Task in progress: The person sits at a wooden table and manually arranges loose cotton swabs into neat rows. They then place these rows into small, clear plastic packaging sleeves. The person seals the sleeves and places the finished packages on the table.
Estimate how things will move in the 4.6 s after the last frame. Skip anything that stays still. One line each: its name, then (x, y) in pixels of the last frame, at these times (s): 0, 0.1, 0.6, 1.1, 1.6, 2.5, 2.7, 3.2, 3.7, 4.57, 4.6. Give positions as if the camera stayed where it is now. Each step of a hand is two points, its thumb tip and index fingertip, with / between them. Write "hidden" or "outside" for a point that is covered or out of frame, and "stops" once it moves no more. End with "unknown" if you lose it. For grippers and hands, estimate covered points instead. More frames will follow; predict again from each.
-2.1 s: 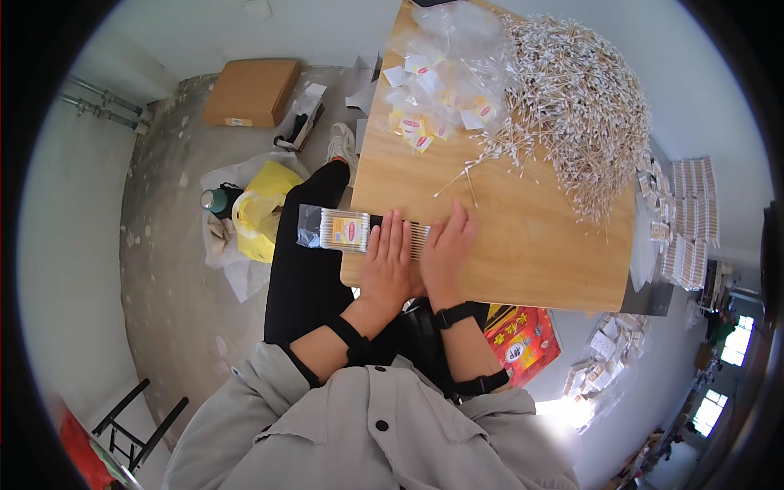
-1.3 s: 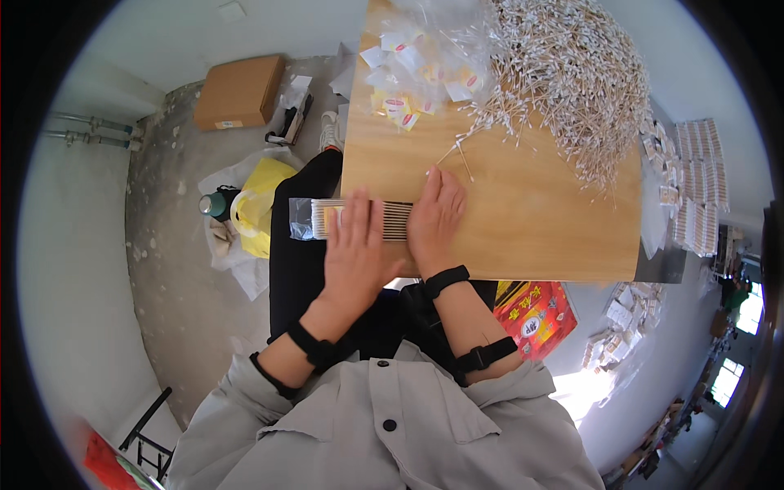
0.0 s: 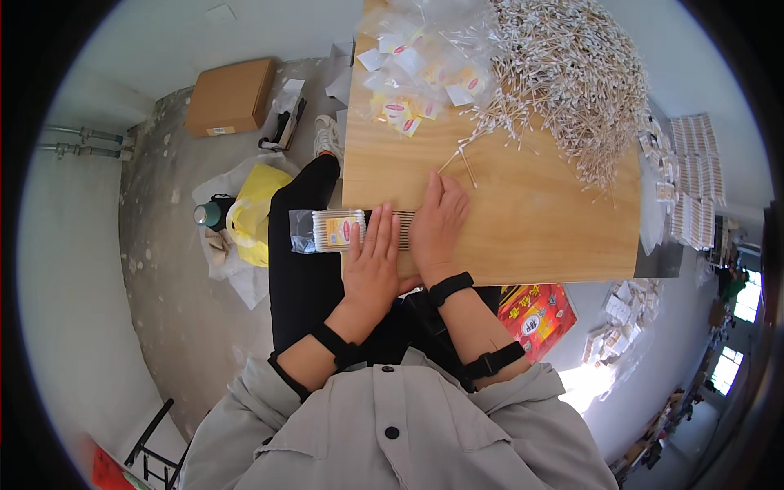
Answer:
row of cotton swabs: (401, 230) (398, 231) (395, 229) (395, 230) (394, 231) (387, 230) (378, 230) (373, 228) stops
left hand: (421, 280)/(392, 216) (411, 272)/(385, 211) (304, 208)/(317, 214) (383, 261)/(382, 206) (374, 250)/(387, 217) (310, 209)/(331, 214) (309, 208)/(329, 214) (312, 216)/(321, 217) (363, 249)/(362, 237) (310, 206)/(325, 219) (310, 206)/(324, 218)
right hand: (428, 196)/(435, 171) (427, 194)/(435, 170) (426, 194)/(432, 171) (426, 195)/(430, 172) (420, 195)/(427, 171) (421, 193)/(425, 171) (408, 193)/(412, 170) (398, 192)/(403, 170) (399, 190)/(404, 169) (396, 192)/(400, 170) (392, 192)/(396, 170)

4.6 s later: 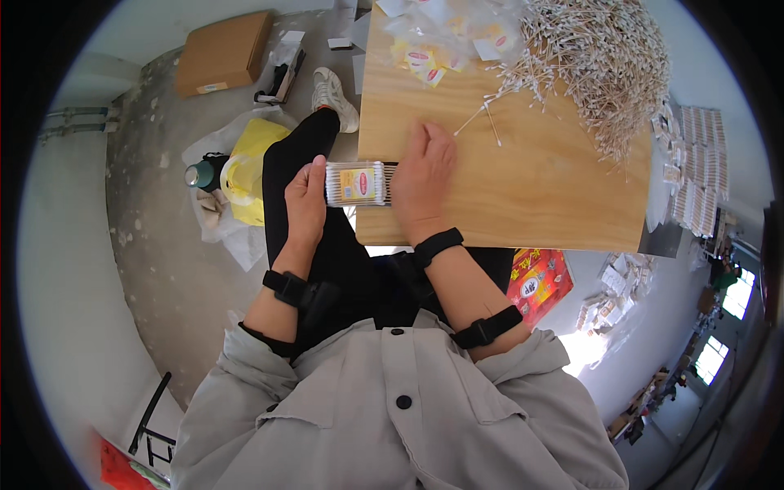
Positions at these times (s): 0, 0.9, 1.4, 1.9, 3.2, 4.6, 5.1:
labeled clear packet of cotton swabs: (353, 183) (357, 185) (354, 184) (353, 184) (338, 185) (399, 227) (389, 193)
left hand: (318, 159)/(332, 171) (325, 161)/(336, 179) (323, 158)/(337, 171) (319, 161)/(328, 176) (340, 179)/(335, 173) (398, 218)/(411, 199) (391, 182)/(402, 167)
right hand: (411, 144)/(416, 121) (395, 164)/(394, 138) (387, 161)/(390, 135) (388, 160)/(384, 138) (376, 155)/(370, 130) (441, 245)/(438, 220) (448, 225)/(456, 212)

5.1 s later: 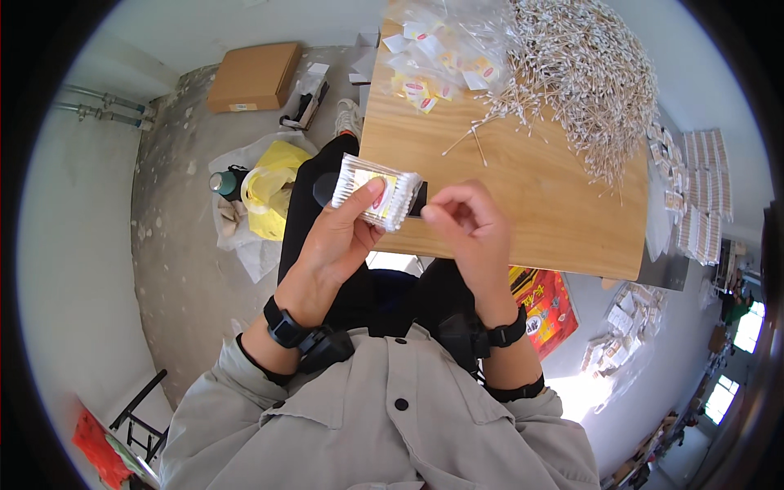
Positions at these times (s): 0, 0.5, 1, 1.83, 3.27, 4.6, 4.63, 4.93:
labeled clear packet of cotton swabs: (376, 194) (376, 184) (433, 196) (441, 201) (435, 205) (424, 194) stops
left hand: (375, 182)/(388, 174) (369, 173)/(383, 164) (410, 208)/(404, 171) (420, 203)/(423, 196) (433, 197)/(430, 197) (428, 207)/(423, 194) stops
right hand: (419, 216)/(428, 206) (407, 212)/(414, 207) (460, 208)/(462, 201) (456, 208)/(459, 200) (447, 193)/(439, 194) (451, 182)/(433, 189) stops

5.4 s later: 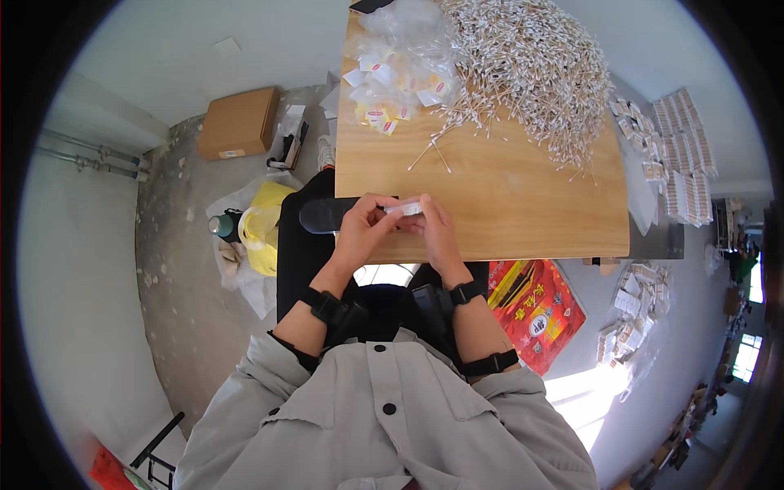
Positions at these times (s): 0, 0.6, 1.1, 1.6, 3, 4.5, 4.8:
labeled clear packet of cotton swabs: (403, 208) (406, 228) (402, 229) (401, 229) (407, 229) (407, 222) (404, 211)
left hand: (398, 217)/(397, 207) (402, 232)/(402, 225) (392, 234)/(393, 229) (390, 233)/(385, 226) (397, 236)/(402, 220) (404, 229)/(402, 215) (398, 223)/(391, 200)
right hand: (424, 195)/(405, 201) (411, 230)/(413, 225) (412, 232)/(413, 228) (412, 230)/(414, 226) (412, 216)/(408, 220) (416, 227)/(416, 217) (416, 214)/(412, 203)

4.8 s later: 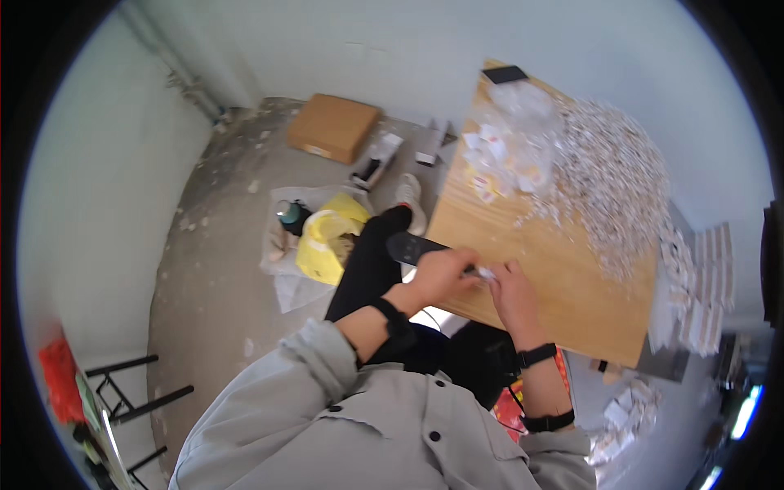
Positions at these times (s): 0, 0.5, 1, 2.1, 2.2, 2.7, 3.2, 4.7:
labeled clear packet of cotton swabs: (483, 273) (498, 294) (505, 301) (491, 293) (480, 286) (635, 304) hidden hidden
left hand: (475, 281)/(477, 261) (516, 307)/(511, 283) (519, 307)/(518, 288) (508, 298)/(504, 288) (493, 291)/(488, 280) (458, 268)/(458, 253) (433, 248)/(432, 242) (427, 218)/(431, 209)
right hand: (491, 280)/(491, 269) (509, 295)/(499, 271) (505, 298)/(497, 276) (489, 295)/(478, 275) (479, 298)/(476, 283) (635, 320)/(629, 317) (565, 294)/(560, 291) (465, 237)/(459, 241)

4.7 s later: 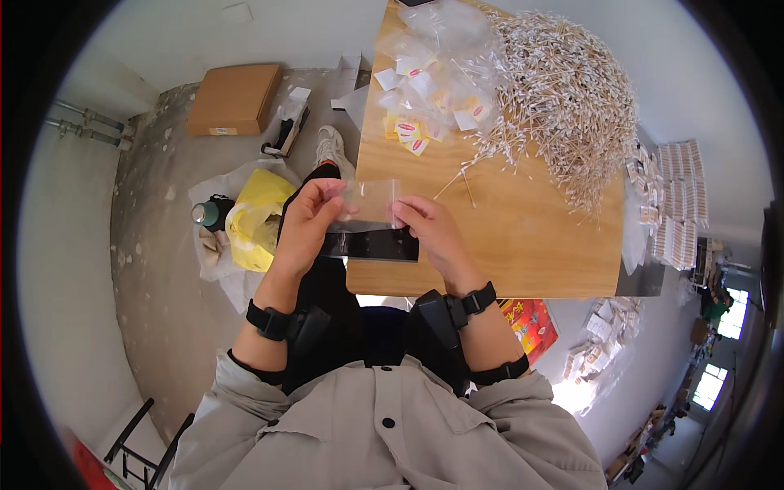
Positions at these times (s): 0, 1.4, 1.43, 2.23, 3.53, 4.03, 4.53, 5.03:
empty clear plastic sleeve: (366, 203) (371, 273) (370, 273) (370, 281) (366, 276) (335, 266) (305, 247) (332, 240)
left hand: (340, 199)/(343, 184) (378, 299)/(387, 242) (378, 299)/(387, 242) (374, 296)/(385, 248) (369, 292)/(375, 244) (334, 283)/(336, 238) (308, 257)/(311, 215) (325, 255)/(342, 213)
right hand: (393, 207)/(387, 212) (382, 271)/(382, 276) (382, 269)/(383, 275) (377, 269)/(372, 265) (371, 269)/(368, 267) (359, 264)/(358, 260) (375, 254)/(375, 249) (398, 260)/(396, 254)

